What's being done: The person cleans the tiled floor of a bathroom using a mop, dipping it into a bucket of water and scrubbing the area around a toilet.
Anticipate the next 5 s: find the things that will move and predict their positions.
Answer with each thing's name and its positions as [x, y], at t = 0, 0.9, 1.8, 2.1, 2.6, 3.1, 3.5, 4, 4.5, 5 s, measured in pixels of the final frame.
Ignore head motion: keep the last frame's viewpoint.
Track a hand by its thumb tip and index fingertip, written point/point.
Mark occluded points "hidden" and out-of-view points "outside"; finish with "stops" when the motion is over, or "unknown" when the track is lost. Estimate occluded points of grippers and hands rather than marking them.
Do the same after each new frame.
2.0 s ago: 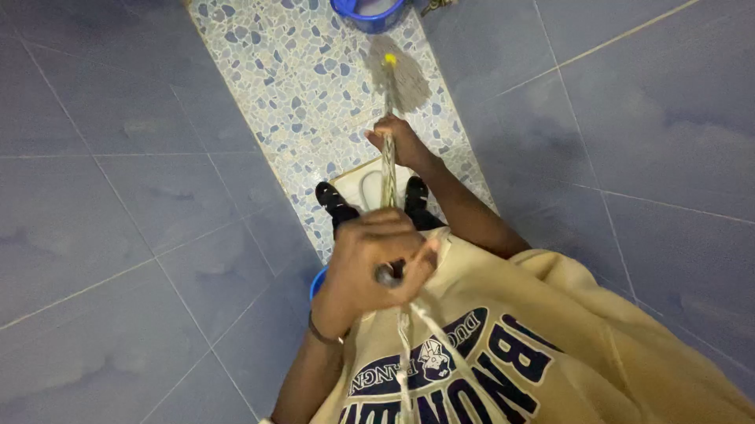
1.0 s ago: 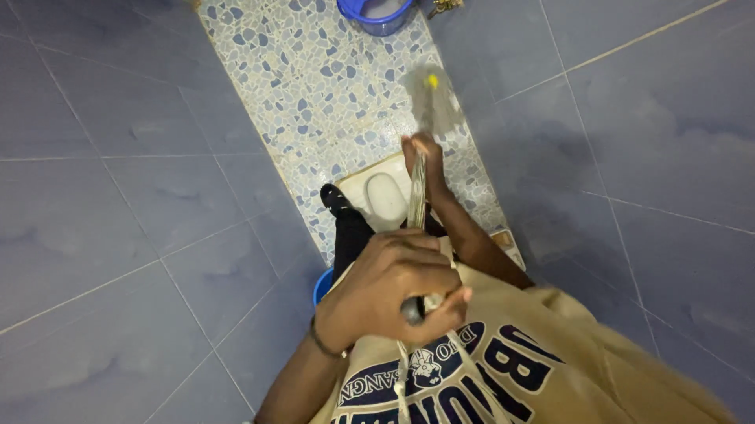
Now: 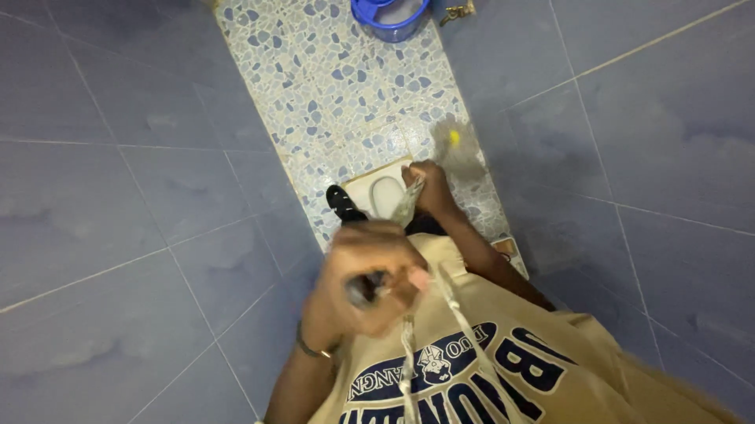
long-handled string mop: [410, 198] [410, 201] [408, 187] [432, 205] [407, 192] [411, 178] [411, 192] [427, 160] [392, 194] [422, 158]
left hand: [402, 285]/[412, 280] [367, 154]/[374, 188] [369, 172]/[379, 211] [394, 146]/[407, 179] [430, 275]/[402, 287] [401, 187]/[394, 205] [371, 172]/[367, 199] [461, 233]/[439, 249] [318, 166]/[340, 189] [465, 251]/[435, 267]
right hand: [403, 170]/[416, 182] [415, 205]/[421, 205] [408, 187]/[408, 182] [433, 217]/[437, 216] [392, 172]/[409, 178] [401, 177]/[410, 181] [417, 198]/[414, 189] [410, 134]/[426, 142] [405, 197]/[412, 196] [413, 118]/[418, 133]

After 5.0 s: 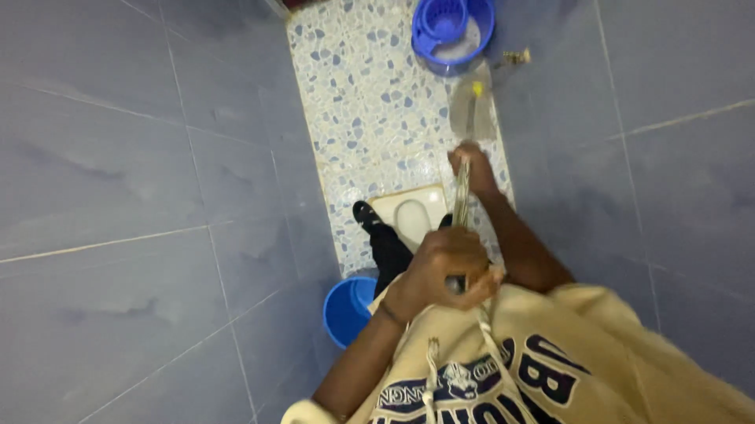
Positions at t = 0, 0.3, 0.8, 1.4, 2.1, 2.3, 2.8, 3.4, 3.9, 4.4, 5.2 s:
long-handled string mop: [462, 183] [438, 169] [411, 207] [396, 159] [390, 198] [377, 187] [348, 162] [368, 194] [363, 162] [360, 195] [325, 191]
left hand: [497, 271]/[465, 282] [425, 221]/[431, 223] [350, 169]/[358, 208] [400, 205]/[401, 212] [312, 180]/[326, 197] [361, 236]/[355, 240] [262, 153]/[287, 179] [311, 227]/[324, 226] [332, 193]/[342, 195] [260, 176]/[268, 201] [226, 191]/[244, 220]
right hand: [455, 146]/[458, 161] [427, 156]/[438, 156] [424, 207]/[429, 211] [387, 151]/[400, 150] [402, 194]/[407, 196] [380, 165]/[393, 177] [367, 171]/[371, 166] [382, 185]/[389, 190] [368, 160]/[385, 164] [388, 202]/[390, 195] [357, 194]/[359, 193]

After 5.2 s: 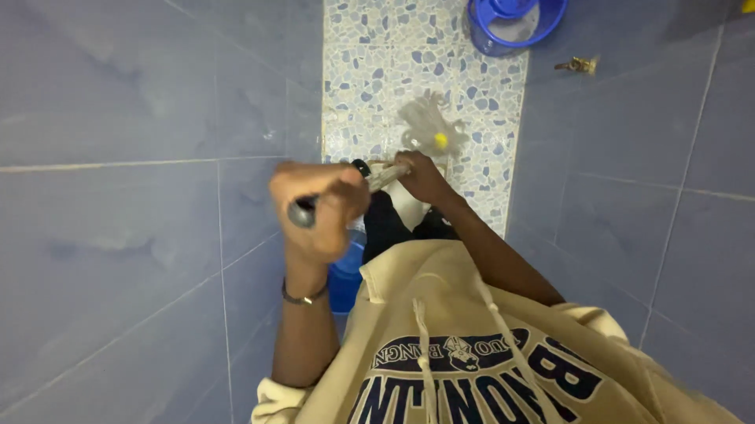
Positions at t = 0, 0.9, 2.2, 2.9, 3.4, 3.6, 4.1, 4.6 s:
long-handled string mop: [389, 174] [391, 187] [415, 192] [372, 198] [387, 194] [389, 194] [366, 190] [405, 181]
left hand: [341, 180]/[343, 215] [496, 284]/[484, 282] [536, 272]/[516, 287] [281, 274]/[308, 285] [476, 291]/[457, 293] [382, 273]/[360, 287] [276, 237]/[285, 269] [511, 292]/[505, 282]
right hand: [395, 172]/[397, 172] [364, 167]/[371, 170] [379, 177]/[389, 180] [376, 181]/[385, 185] [359, 182]/[372, 181] [382, 183]/[392, 180] [383, 179]/[374, 170] [374, 169]/[380, 169]

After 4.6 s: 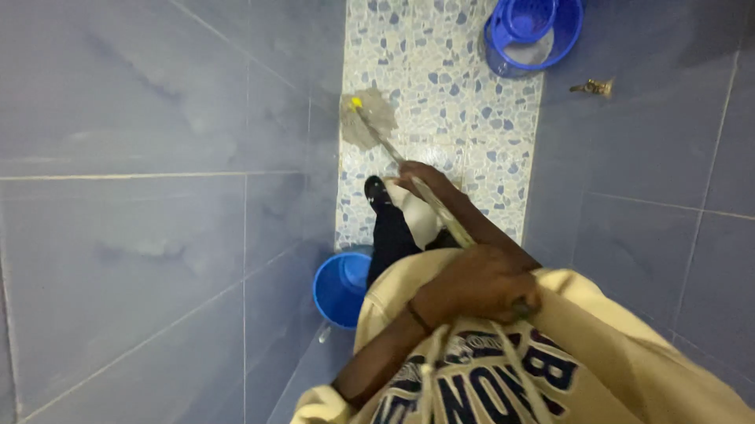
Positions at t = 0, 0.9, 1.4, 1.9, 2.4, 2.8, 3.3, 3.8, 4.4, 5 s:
long-handled string mop: [428, 196] [496, 206] [540, 225] [459, 241] [438, 210] [454, 190] [458, 222] [444, 183] [442, 208] [450, 198]
left hand: [533, 306]/[528, 297] [524, 206]/[511, 207] [548, 203]/[533, 209] [464, 233]/[466, 222] [451, 174]/[443, 182] [455, 182]/[457, 178] [462, 205]/[461, 202] [448, 163]/[443, 178] [448, 188]/[444, 189] [448, 194]/[449, 193]
right hand: [396, 183]/[402, 183] [550, 312]/[527, 274] [723, 310]/[699, 332] [580, 214]/[601, 252] [490, 277]/[504, 303] [628, 165]/[616, 178] [576, 234]/[604, 284] [612, 187]/[601, 214] [549, 267]/[570, 301] [596, 146]/[615, 189]

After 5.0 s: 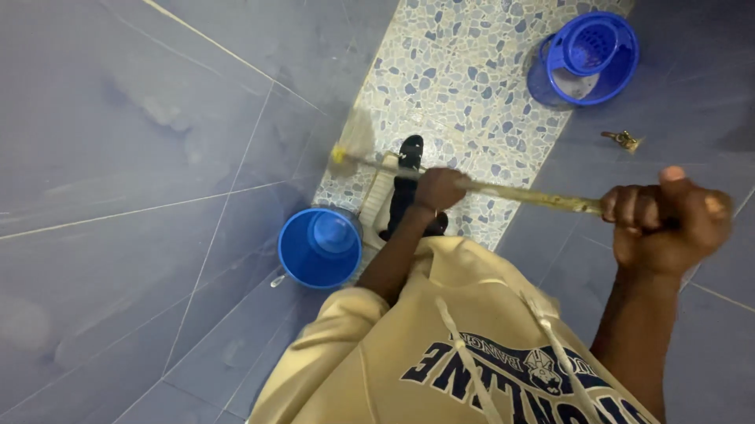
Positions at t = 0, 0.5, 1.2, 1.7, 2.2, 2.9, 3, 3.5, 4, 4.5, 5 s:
long-handled string mop: [478, 187] [499, 195] [480, 186] [502, 101] outside outside outside outside outside outside outside
left hand: [464, 186]/[463, 186] [486, 182]/[474, 188] [461, 174]/[456, 177] [485, 101]/[478, 112] [497, 48]/[494, 56] outside outside [527, 34]/[525, 37] outside outside outside
right hand: [677, 180]/[677, 227] [659, 268]/[650, 316] [656, 194]/[657, 247] [662, 145]/[637, 188] outside outside outside outside outside outside outside

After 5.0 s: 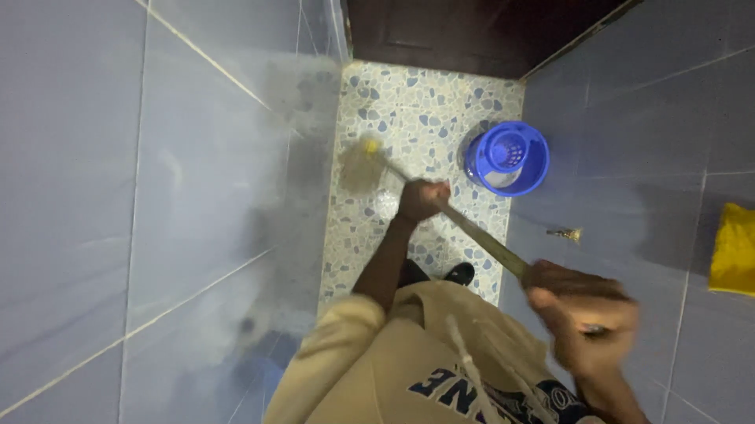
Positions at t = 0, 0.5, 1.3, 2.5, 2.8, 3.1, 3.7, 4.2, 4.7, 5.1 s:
long-handled string mop: [448, 211] [446, 192] [434, 193] [430, 191] [434, 178] [450, 235] [490, 276] [506, 293] [532, 307] [528, 292]
left hand: [450, 191]/[443, 196] [443, 171]/[433, 183] [428, 167]/[421, 174] [423, 173]/[420, 174] [430, 155]/[418, 164] [437, 217]/[428, 226] [469, 237]/[466, 241] [479, 268]/[480, 266] [501, 271]/[501, 270] [510, 247]/[497, 252]
right hand: [540, 291]/[568, 338] [569, 227]/[576, 259] [503, 273]/[523, 307] [493, 275]/[509, 301] [520, 216]/[531, 254] [600, 228]/[619, 282] [645, 381]/outside [702, 322]/[717, 361] outside outside

